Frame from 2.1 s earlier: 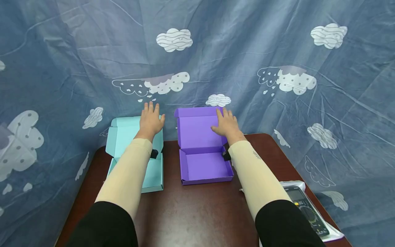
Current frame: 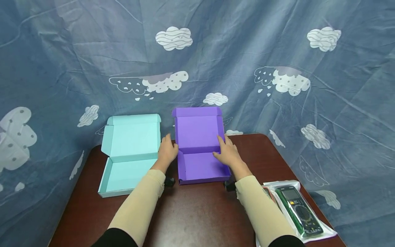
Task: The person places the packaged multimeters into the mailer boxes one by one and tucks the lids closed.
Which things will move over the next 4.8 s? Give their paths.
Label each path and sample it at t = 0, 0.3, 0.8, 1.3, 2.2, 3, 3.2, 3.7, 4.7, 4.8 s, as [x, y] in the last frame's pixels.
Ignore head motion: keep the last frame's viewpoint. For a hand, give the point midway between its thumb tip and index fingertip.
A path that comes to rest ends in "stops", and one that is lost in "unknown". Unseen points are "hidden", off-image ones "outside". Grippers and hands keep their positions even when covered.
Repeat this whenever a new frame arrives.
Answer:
orange multimeter in plastic bag: [268, 194] [268, 194] [268, 194] [268, 194] [268, 194] [263, 202] [263, 202] [262, 201] [258, 198] [257, 197]
left hand: [179, 139] [181, 144] [183, 149] [184, 152] stops
right hand: [224, 144] [225, 147] [231, 154] [240, 166] [260, 196] [273, 213] [273, 212] [275, 212] [270, 208] [269, 208]

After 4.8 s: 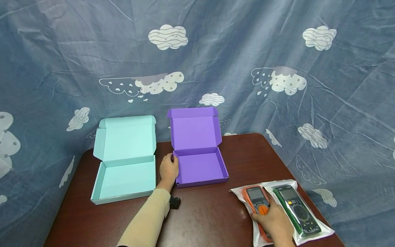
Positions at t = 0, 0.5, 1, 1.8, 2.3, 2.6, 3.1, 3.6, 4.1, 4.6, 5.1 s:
orange multimeter in plastic bag: [261, 209] [261, 204] [263, 200] [258, 192] [252, 185] [248, 183] [242, 178] [235, 173] [231, 171] [223, 169] [212, 161]
right hand: [269, 211] [269, 204] [271, 200] [265, 190] [259, 186] [256, 183] [250, 178] [243, 174] [236, 172] [228, 169] [218, 163]

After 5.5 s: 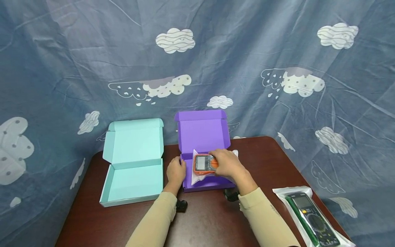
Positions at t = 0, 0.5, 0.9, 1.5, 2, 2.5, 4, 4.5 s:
orange multimeter in plastic bag: [214, 165] [209, 165] [207, 166] [204, 167] stops
left hand: [189, 160] [189, 160] [189, 160] [189, 160] [189, 160] [189, 160] [192, 144] [191, 147]
right hand: [221, 165] [217, 166] [214, 166] [212, 167] [212, 168] [212, 169] [232, 146] [237, 147]

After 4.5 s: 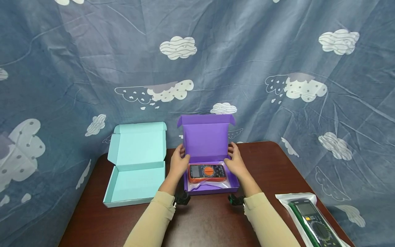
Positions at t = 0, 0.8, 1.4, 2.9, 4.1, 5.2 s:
purple mailer box: [207, 154] [210, 160] [211, 168] [211, 173] [210, 178] [210, 179]
left hand: [193, 150] [190, 157] [188, 159] [194, 170] [193, 175] [194, 193]
right hand: [238, 151] [242, 156] [245, 164] [242, 167] [242, 177] [246, 191]

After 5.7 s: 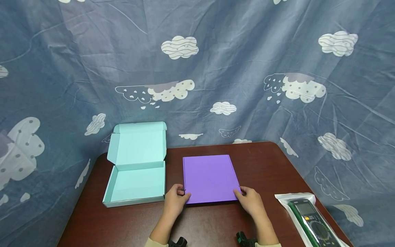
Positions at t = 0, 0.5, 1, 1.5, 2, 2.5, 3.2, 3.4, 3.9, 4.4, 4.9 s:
purple mailer box: [210, 178] [211, 178] [210, 175] [210, 172] [212, 163] [213, 158] stops
left hand: [194, 193] [197, 190] [197, 191] [198, 188] [202, 178] [204, 173] [201, 175] [191, 172] [140, 170] [115, 176] [116, 177]
right hand: [247, 191] [244, 187] [242, 188] [242, 185] [243, 173] [244, 165] [244, 170] [245, 175] [248, 193] [248, 199] [247, 200]

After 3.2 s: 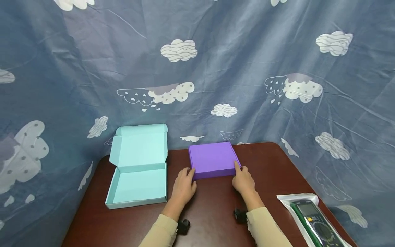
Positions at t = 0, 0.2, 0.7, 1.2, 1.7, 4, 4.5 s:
teal mailer box: [139, 166] [139, 166] [139, 166] [139, 166] [139, 166] [169, 182] [169, 182]
green multimeter in plastic bag: [317, 224] [317, 224] [317, 224] [317, 224] [317, 224] hidden [296, 214]
left hand: [202, 176] [192, 173] [142, 172] [118, 178] [118, 179] [147, 197] [147, 197]
right hand: [245, 170] [246, 176] [250, 194] [249, 200] [248, 201] unknown

